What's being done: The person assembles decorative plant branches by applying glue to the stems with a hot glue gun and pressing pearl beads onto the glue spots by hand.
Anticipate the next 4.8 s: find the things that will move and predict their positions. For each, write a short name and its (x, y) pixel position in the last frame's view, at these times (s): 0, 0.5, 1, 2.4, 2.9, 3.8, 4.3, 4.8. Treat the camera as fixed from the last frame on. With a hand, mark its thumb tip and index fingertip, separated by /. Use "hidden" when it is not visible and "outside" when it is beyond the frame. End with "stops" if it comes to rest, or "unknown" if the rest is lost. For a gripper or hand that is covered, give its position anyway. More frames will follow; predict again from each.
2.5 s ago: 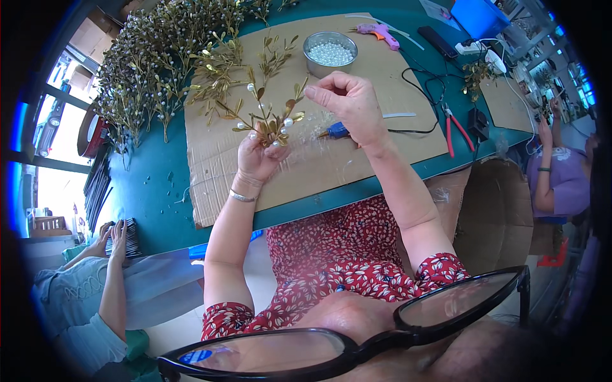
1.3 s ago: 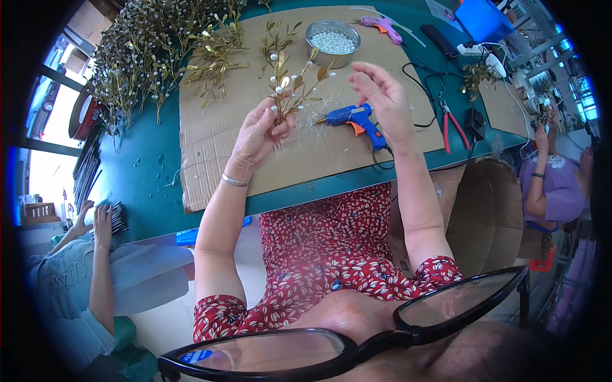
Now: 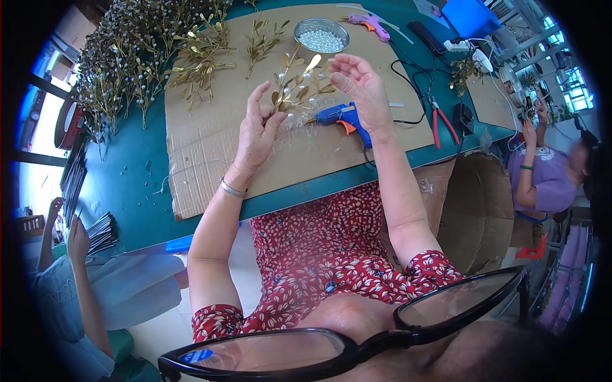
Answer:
gold leafy branch with several pearls: (295, 88) (308, 99) (310, 100) (208, 56) (168, 72) (102, 97) (127, 85) hidden
left hand: (282, 114)/(272, 87) (288, 124)/(281, 93) (280, 117)/(277, 99) (204, 100)/(197, 94) (175, 106)/(172, 103) (110, 125)/(107, 122) (135, 114)/(127, 113) (207, 119)/(206, 123)
right hand: (333, 77)/(340, 58) (338, 113)/(322, 44) (338, 105)/(329, 60) (429, 72)/(420, 86) (443, 131)/(436, 133) (420, 132)/(420, 131) stops

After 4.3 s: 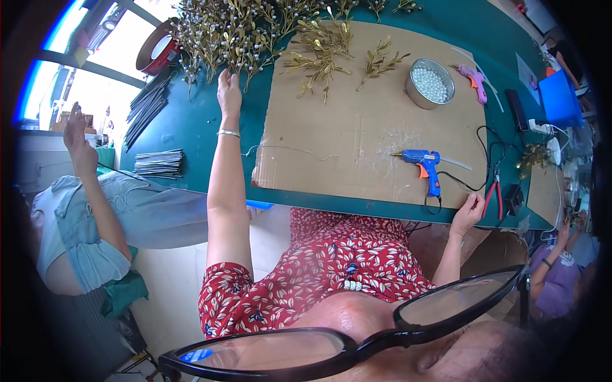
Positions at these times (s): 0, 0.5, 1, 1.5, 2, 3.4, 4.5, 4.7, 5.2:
gold leafy branch: hidden hidden hidden hidden (302, 60) (368, 98) (387, 121) (385, 124) (381, 131)
left hand: (234, 75)/(226, 70) (312, 123)/(310, 125) (380, 138)/(389, 132) (324, 85)/(309, 52) (289, 82)/(302, 51) (377, 129)/(373, 109) (377, 139)/(366, 118) (378, 142)/(368, 120) (372, 150)/(359, 129)
right hand: (475, 195)/(475, 194) (473, 197)/(473, 197) (405, 199)/(403, 186) (458, 193)/(453, 196) (432, 174)/(429, 176) (419, 144)/(434, 120) (409, 126)/(418, 100) (406, 132)/(412, 103) (407, 134)/(404, 91)

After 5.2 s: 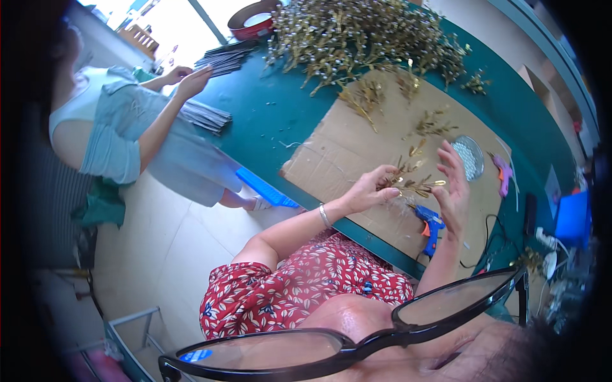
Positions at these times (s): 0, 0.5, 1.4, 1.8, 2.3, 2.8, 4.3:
gold leafy branch: (409, 178) (388, 141) (399, 137) (419, 149) (422, 160) (421, 161) (412, 141)
blue hot glue gun: (430, 221) (430, 221) (467, 227) (460, 217) (446, 206) (444, 207) (443, 223)
left hand: (396, 189)/(392, 169) (376, 164)/(376, 149) (382, 155)/(390, 145) (406, 164)/(414, 151) (408, 173)/(414, 159) (407, 174)/(413, 160) (398, 158)/(405, 146)
right hand: (431, 185)/(443, 152) (447, 246)/(452, 242) (451, 245)/(464, 238) (442, 232)/(443, 222) (432, 218)/(429, 217) (431, 219)/(427, 218) (458, 163)/(457, 159)

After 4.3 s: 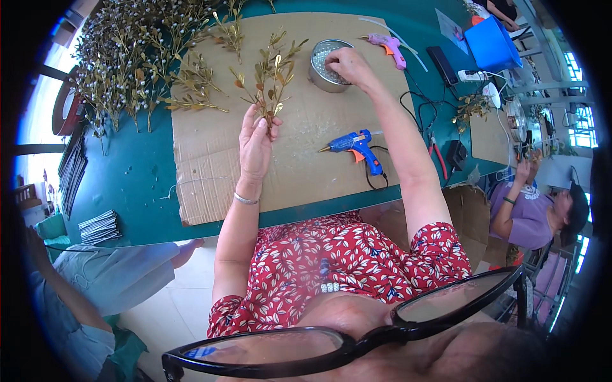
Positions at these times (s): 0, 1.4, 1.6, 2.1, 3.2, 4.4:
gold leafy branch: (265, 93) (300, 108) (300, 108) (308, 111) (300, 108) (314, 118)
left hand: (263, 121)/(262, 102) (295, 141)/(290, 114) (298, 142)/(292, 114) (302, 145)/(297, 117) (296, 141)/(289, 114) (304, 147)/(296, 120)
right hand: (332, 69)/(328, 66) (331, 138)/(327, 129) (334, 135)/(327, 128) (333, 138)/(330, 126) (342, 132)/(334, 120) (328, 142)/(329, 129)

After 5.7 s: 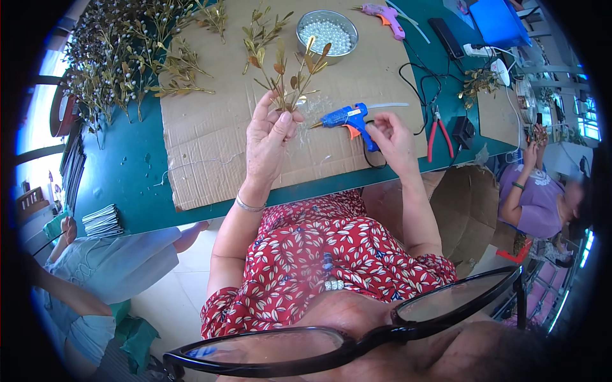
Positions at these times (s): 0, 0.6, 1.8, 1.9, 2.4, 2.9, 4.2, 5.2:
gold leafy branch: (289, 81) (278, 88) (291, 94) (291, 94) (291, 94) (289, 92) (250, 89) (258, 88)
blue hot glue gun: (349, 117) (392, 101) (361, 111) (360, 113) (364, 112) hidden (347, 121) (347, 121)
white pearl bead: hidden (282, 110) (291, 118) (291, 119) (291, 118) (290, 118) (253, 115) (262, 115)
left hand: (285, 113)/(281, 88) (265, 111)/(277, 94) (280, 117)/(284, 99) (280, 117)/(284, 99) (281, 116)/(285, 99) (280, 116)/(283, 98) (242, 117)/(247, 100) (250, 116)/(256, 98)
right hand: (370, 128)/(376, 118) (394, 132)/(393, 119) (356, 136)/(348, 131) stops

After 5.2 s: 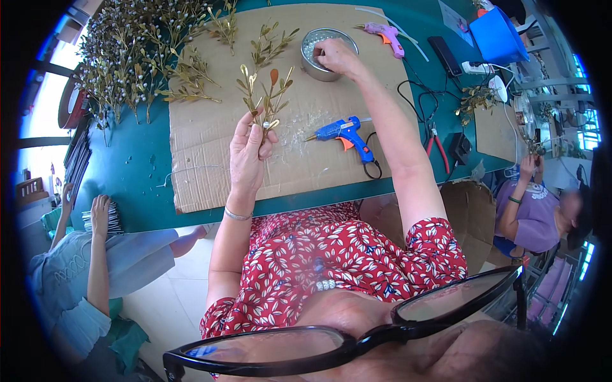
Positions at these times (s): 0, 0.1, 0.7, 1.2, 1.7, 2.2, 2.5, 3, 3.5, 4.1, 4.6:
gold leafy branch: (264, 99) (264, 99) (269, 99) (278, 101) (288, 104) (295, 110) (297, 111) (298, 111) (298, 111) (298, 111) (276, 105)
white pearl bead: (266, 125) (267, 125) (270, 125) (278, 127) (286, 130) (293, 135) (295, 135) (298, 136) (296, 136) (296, 136) (271, 127)
white pearl bead: hidden hidden hidden (332, 90) (330, 107) (314, 116) (313, 116) (316, 117) (315, 119) (313, 119) (272, 108)
right hand: (319, 59)/(317, 55) (319, 58)/(318, 54) (322, 49)/(320, 48) (342, 93)/(331, 85) (337, 109)/(326, 103) (318, 120)/(314, 113) (318, 119)/(316, 112) (319, 119)/(316, 112) (317, 123)/(315, 113) (315, 123)/(313, 113) (365, 148)/(370, 139)

